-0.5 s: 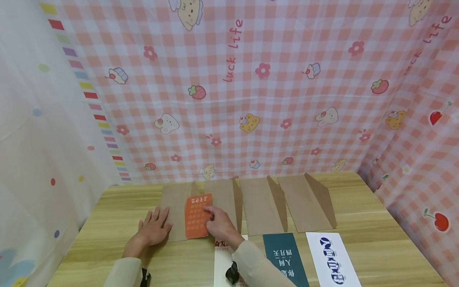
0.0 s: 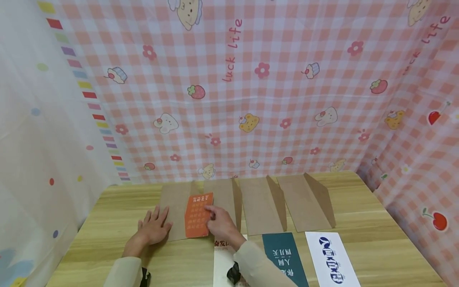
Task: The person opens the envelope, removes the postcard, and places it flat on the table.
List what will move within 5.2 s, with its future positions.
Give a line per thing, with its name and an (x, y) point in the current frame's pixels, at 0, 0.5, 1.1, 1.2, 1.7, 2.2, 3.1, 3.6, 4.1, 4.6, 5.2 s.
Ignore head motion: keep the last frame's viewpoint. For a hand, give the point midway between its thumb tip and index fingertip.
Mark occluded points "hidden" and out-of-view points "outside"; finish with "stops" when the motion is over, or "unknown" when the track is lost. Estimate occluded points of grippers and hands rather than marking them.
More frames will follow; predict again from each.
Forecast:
orange postcard: (198, 215) (200, 214) (201, 213) (201, 213) (202, 213) (203, 212) (204, 215) (205, 218) (204, 223) (201, 231) (196, 241)
right hand: (206, 211) (208, 210) (209, 210) (209, 210) (210, 209) (210, 208) (212, 210) (212, 213) (212, 217) (209, 224) (204, 235)

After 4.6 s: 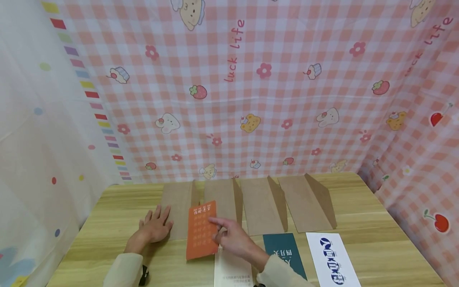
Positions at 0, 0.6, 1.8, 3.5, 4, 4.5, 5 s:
orange postcard: (202, 230) (197, 241) (192, 255) (188, 263) stops
right hand: (210, 224) (205, 235) (198, 250) (196, 259) stops

